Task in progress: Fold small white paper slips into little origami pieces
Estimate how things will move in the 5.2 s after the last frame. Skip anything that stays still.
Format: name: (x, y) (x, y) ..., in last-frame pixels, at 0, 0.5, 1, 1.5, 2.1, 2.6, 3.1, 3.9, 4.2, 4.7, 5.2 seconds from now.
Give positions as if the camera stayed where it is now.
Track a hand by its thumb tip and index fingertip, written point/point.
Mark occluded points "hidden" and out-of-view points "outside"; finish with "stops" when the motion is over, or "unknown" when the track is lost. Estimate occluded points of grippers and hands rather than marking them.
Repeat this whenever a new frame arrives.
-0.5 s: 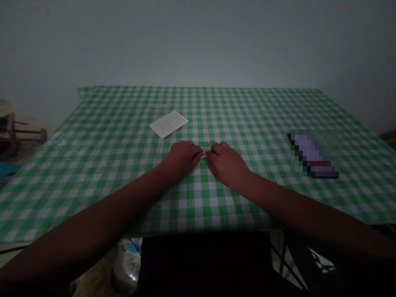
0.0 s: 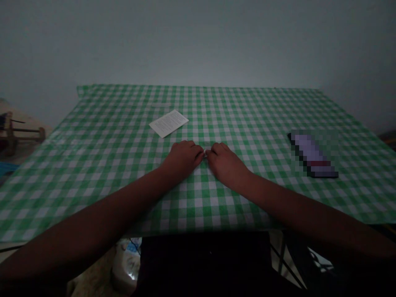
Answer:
small white origami paper boat: (205, 154) (206, 153) (204, 153) (204, 153) (204, 154) (204, 154) (205, 155) (209, 159) (210, 158) (210, 164) (205, 161)
left hand: (202, 154)/(200, 156) (202, 153)/(202, 155) (202, 155)/(202, 156) (201, 155)/(201, 156) (196, 156)/(204, 154) (200, 155)/(203, 155) (201, 159)/(203, 155) (205, 171)/(209, 164) (205, 166)/(208, 161) (207, 165)/(207, 158) (203, 158)/(201, 151)
right hand: (210, 157)/(207, 159) (211, 159)/(207, 158) (207, 157)/(206, 159) (205, 155)/(206, 155) (217, 156)/(205, 156) (213, 154)/(205, 156) (210, 162)/(209, 155) (211, 153)/(206, 151) (212, 156)/(207, 150) (212, 162)/(210, 165) (208, 175)/(205, 162)

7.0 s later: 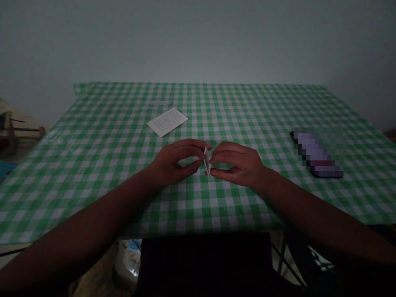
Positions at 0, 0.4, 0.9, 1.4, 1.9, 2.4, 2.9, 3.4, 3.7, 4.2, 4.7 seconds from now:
left hand: (203, 166)/(208, 161) (206, 173)/(207, 162) (205, 166)/(201, 162) (207, 159)/(202, 155) (209, 158)/(208, 155) (204, 156)/(202, 154) (203, 156)/(201, 153) (207, 161)/(204, 158) (205, 157)/(201, 156) (210, 167)/(207, 165) (206, 157)/(205, 159)
right hand: (209, 173)/(208, 169) (209, 169)/(211, 166) (209, 169)/(210, 163) (206, 160)/(215, 155) (204, 161)/(213, 154) (207, 157)/(213, 148) (206, 157)/(213, 151) (205, 162)/(211, 154) (207, 160)/(212, 151) (208, 156)/(213, 148) (207, 160)/(208, 159)

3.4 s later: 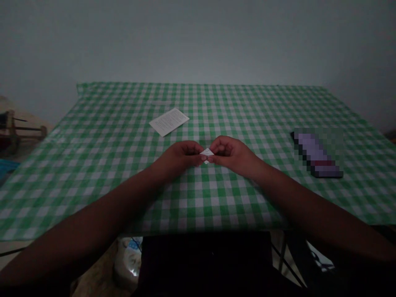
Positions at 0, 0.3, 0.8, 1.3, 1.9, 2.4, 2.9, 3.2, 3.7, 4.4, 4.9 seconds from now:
small white origami paper boat: (207, 154) (207, 154) (206, 157) (207, 158) (206, 145) (207, 143) (209, 148) (208, 148) (208, 148) (208, 149) (206, 155)
left hand: (208, 160)/(205, 157) (206, 156)/(203, 155) (211, 166)/(209, 164) (207, 156)/(206, 158) (199, 142)/(196, 143) (200, 143)/(192, 144) (202, 150)/(202, 150) (207, 151)/(200, 149) (211, 153)/(203, 147) (205, 150)/(203, 149) (200, 155)/(201, 157)
right hand: (206, 161)/(212, 154) (208, 159)/(213, 150) (209, 155)/(214, 147) (208, 159)/(209, 158) (213, 145)/(215, 147) (217, 141)/(220, 143) (208, 152)/(215, 148) (209, 150)/(219, 146) (209, 150)/(218, 146) (213, 146)/(220, 140) (212, 154)/(210, 149)

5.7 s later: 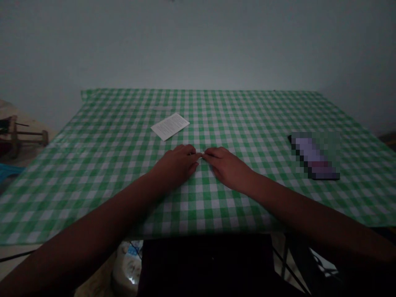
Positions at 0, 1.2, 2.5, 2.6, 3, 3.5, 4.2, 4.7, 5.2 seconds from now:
small white origami paper boat: (200, 158) (205, 154) (204, 154) (202, 154) (200, 154) (205, 156) (207, 152) stops
left hand: (198, 164)/(203, 157) (200, 172)/(207, 158) (196, 169)/(202, 157) (196, 169)/(201, 158) (194, 163)/(193, 159) (201, 161)/(201, 156) (195, 155)/(198, 151) (196, 154)/(199, 150) (193, 151)/(194, 146)
right hand: (212, 164)/(200, 157) (228, 153)/(220, 149) (214, 163)/(203, 154) (213, 163)/(203, 154) (213, 163)/(204, 154) (212, 159)/(206, 150) (219, 154)/(215, 154) stops

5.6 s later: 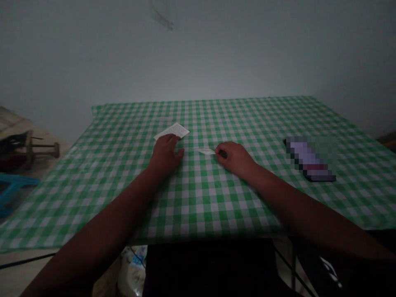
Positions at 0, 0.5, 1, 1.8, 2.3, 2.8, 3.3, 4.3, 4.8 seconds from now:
small white origami paper boat: (207, 151) (225, 136) stops
white printed paper sheet: (173, 133) (189, 143) (196, 150) (201, 158) (201, 158) (201, 156) (201, 153) (200, 159) (200, 159)
left hand: (183, 150)/(182, 140) (196, 160)/(196, 151) (198, 166)/(201, 157) (197, 162)/(199, 165) (198, 159)/(193, 160) (188, 161)/(199, 151) (189, 163)/(193, 153) (199, 167)/(195, 155) (199, 170)/(196, 149)
right hand: (218, 155)/(216, 157) (226, 147)/(222, 146) (214, 160)/(206, 155) (216, 162)/(209, 162) (211, 164)/(209, 159) (204, 178)/(199, 162) (212, 169)/(209, 161) (205, 166)/(205, 155) (206, 168)/(204, 152)

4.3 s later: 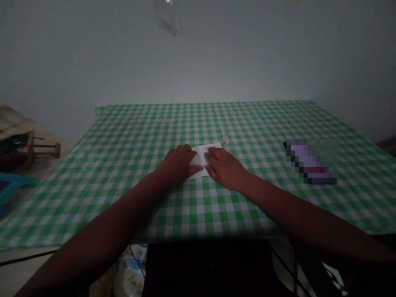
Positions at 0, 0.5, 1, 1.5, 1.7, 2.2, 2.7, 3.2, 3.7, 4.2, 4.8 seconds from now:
white printed paper sheet: (201, 160) (201, 160) (202, 160) (201, 160) (202, 160) (205, 154) (210, 165) (210, 174) (223, 170) (222, 169) (230, 157)
white printed paper slip: hidden hidden hidden hidden hidden hidden hidden hidden (195, 167) (192, 161) (173, 142)
right hand: (206, 167)/(205, 156) (207, 169)/(205, 153) (207, 169)/(205, 153) (207, 173)/(206, 154) (205, 183)/(205, 155) (213, 159)/(211, 161) (223, 150)/(224, 148) (220, 156)/(222, 156) (226, 153)/(226, 154) (228, 152)/(227, 156) (239, 143)/(240, 147)

